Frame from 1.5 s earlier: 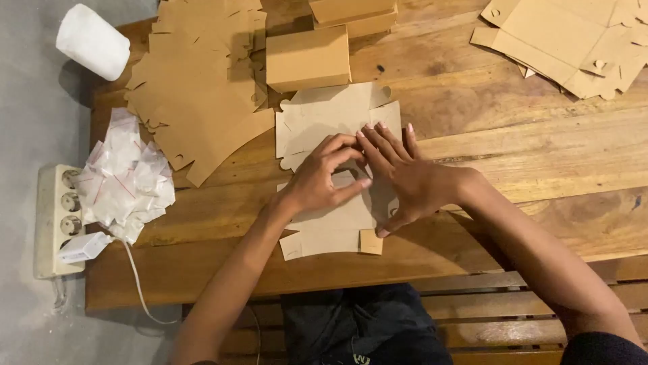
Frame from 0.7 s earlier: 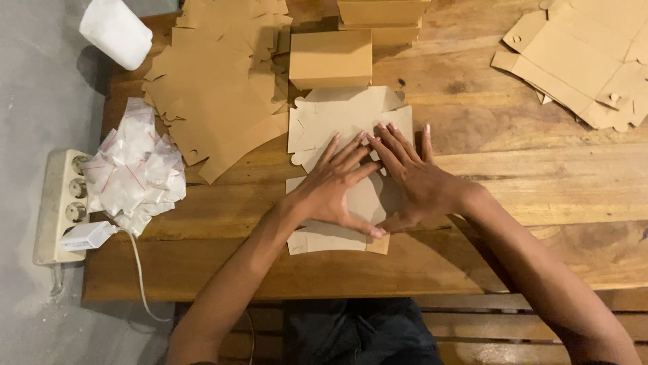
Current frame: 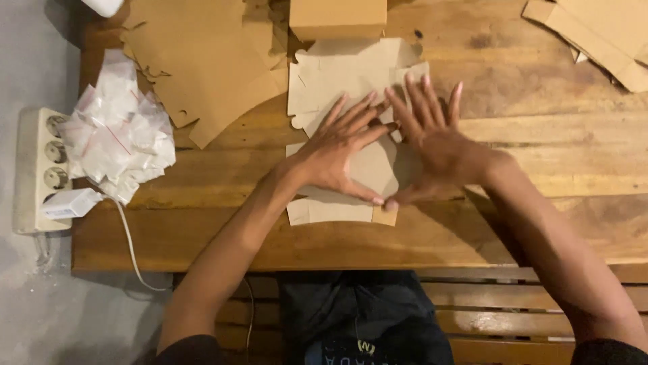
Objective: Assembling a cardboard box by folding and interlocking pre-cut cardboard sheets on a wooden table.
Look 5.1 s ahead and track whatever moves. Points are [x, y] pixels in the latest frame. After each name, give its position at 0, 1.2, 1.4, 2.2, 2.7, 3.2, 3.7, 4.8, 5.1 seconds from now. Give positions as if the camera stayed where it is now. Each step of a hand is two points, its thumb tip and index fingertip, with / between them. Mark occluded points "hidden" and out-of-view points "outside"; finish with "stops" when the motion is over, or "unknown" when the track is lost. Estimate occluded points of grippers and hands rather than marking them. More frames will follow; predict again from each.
left hand: [380, 206]/[396, 123] [382, 205]/[398, 129] [381, 205]/[399, 124] [382, 205]/[399, 126] [382, 205]/[388, 133] [382, 205]/[398, 126] [382, 204]/[395, 128] [380, 204]/[398, 127] [382, 206]/[391, 129]
right hand: [385, 214]/[385, 83] [396, 206]/[398, 81] [393, 218]/[382, 93] [395, 200]/[396, 77] [387, 232]/[374, 103] [394, 203]/[389, 84] [387, 212]/[383, 91] [389, 205]/[393, 80] [376, 231]/[366, 109]

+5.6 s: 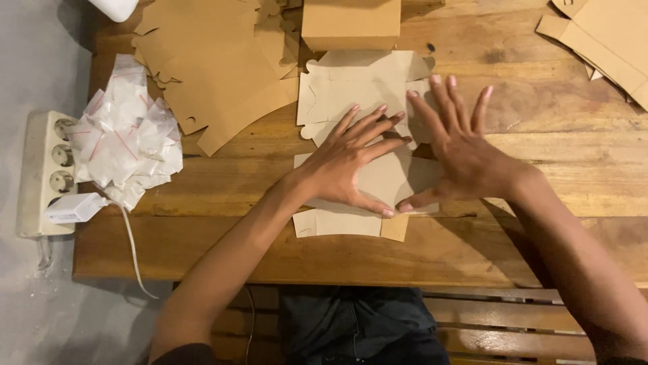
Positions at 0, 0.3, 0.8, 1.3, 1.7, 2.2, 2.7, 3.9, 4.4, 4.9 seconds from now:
left hand: [391, 220]/[411, 139] [388, 219]/[403, 140] [389, 219]/[407, 140] [388, 218]/[405, 139] [388, 219]/[399, 144] [387, 217]/[406, 143] [389, 221]/[393, 149] [389, 218]/[394, 151] [349, 168]/[350, 131] [308, 238]/[295, 220]
right hand: [401, 212]/[410, 87] [392, 228]/[393, 104] [396, 222]/[403, 95] [394, 230]/[392, 106] [385, 245]/[378, 123] [404, 216]/[413, 88] [385, 251]/[372, 132] [385, 242]/[380, 121] [400, 222]/[386, 112] [371, 221]/[335, 186]

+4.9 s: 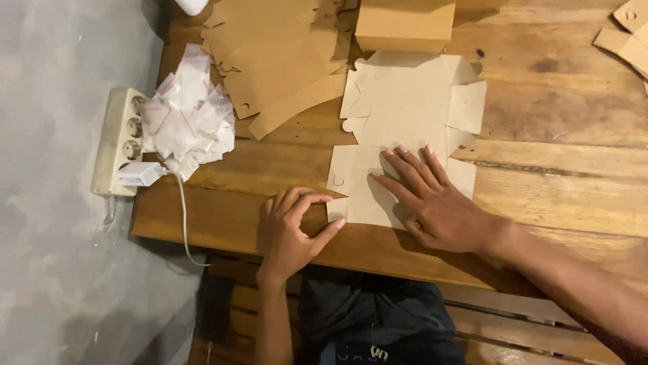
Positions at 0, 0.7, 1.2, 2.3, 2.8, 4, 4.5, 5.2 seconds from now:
left hand: [342, 219]/[331, 202] [369, 220]/[373, 200] [360, 206]/[363, 181] [358, 228]/[370, 181] [356, 206]/[367, 177] [354, 216]/[365, 179] [356, 203]/[366, 176] [362, 225]/[373, 178]
right hand: [403, 212]/[373, 173] [388, 211]/[393, 182] [378, 219]/[375, 161] stops

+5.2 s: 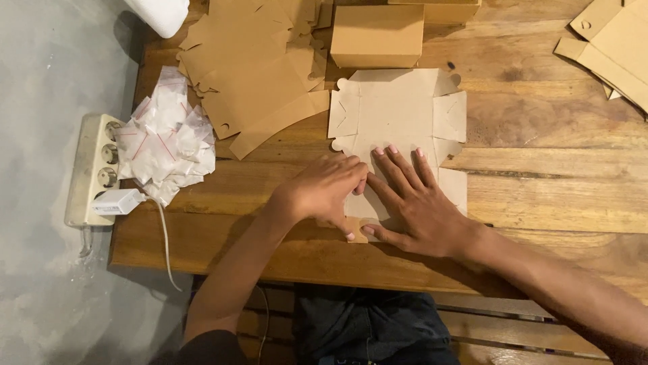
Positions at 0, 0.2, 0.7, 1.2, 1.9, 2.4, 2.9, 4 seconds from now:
pale die-cut cardboard box blank: [397, 157] [396, 157] [396, 156] [398, 162] [397, 159] [397, 161] [402, 178] [404, 179]
left hand: [349, 240]/[357, 192] [346, 238]/[354, 193] [346, 220]/[352, 192] [342, 243]/[344, 230] [356, 199]/[351, 196] [444, 252]/[412, 195] [452, 295]/[421, 228] [449, 300]/[422, 225]
right hand: [364, 233]/[361, 174] [364, 233]/[362, 173] [399, 197]/[383, 184] [443, 240]/[427, 226] [459, 233]/[461, 218] [443, 219]/[426, 204] [438, 226]/[430, 168] [433, 228]/[421, 123]

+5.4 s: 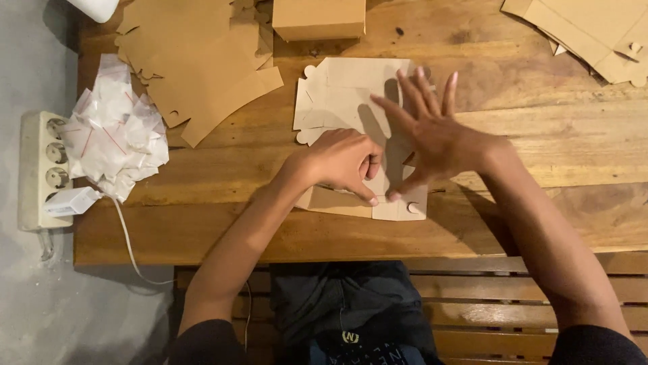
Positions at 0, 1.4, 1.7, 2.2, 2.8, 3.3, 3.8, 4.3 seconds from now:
pale die-cut cardboard box blank: [361, 148] [364, 149] [363, 150] [364, 150] [362, 149] [364, 150] [343, 146] [329, 143]
left hand: [372, 206]/[366, 179] [375, 207]/[370, 179] [373, 206]/[367, 180] [375, 206]/[367, 180] [373, 206]/[367, 179] [371, 204]/[365, 177] [369, 185]/[355, 169] [315, 176]/[322, 160]
right hand: [390, 204]/[370, 90] [390, 209]/[380, 83] [386, 230]/[359, 109] [389, 213]/[360, 105] [387, 204]/[366, 96] [381, 221]/[353, 113] [371, 195]/[347, 113] [351, 153]/[335, 116]

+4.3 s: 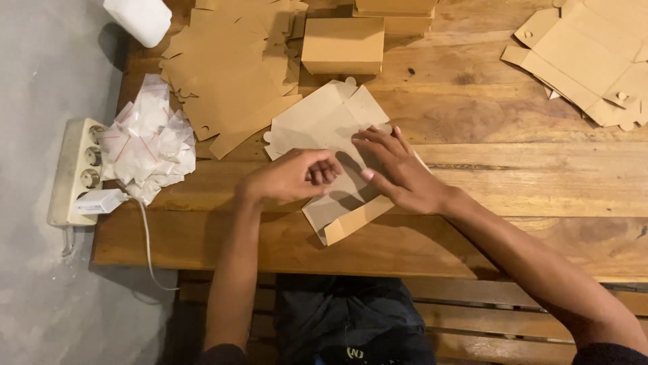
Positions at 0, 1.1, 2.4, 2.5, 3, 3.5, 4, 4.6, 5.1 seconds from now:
left hand: [329, 193]/[336, 179] [332, 222]/[328, 187] [338, 225]/[348, 136] [342, 230]/[346, 133] [339, 234]/[349, 132] [333, 218]/[346, 128] [342, 229]/[349, 132] [342, 228]/[347, 131] [336, 220]/[347, 127]
right hand: [364, 173]/[351, 140] [365, 173]/[363, 167] [341, 211]/[332, 172] stops

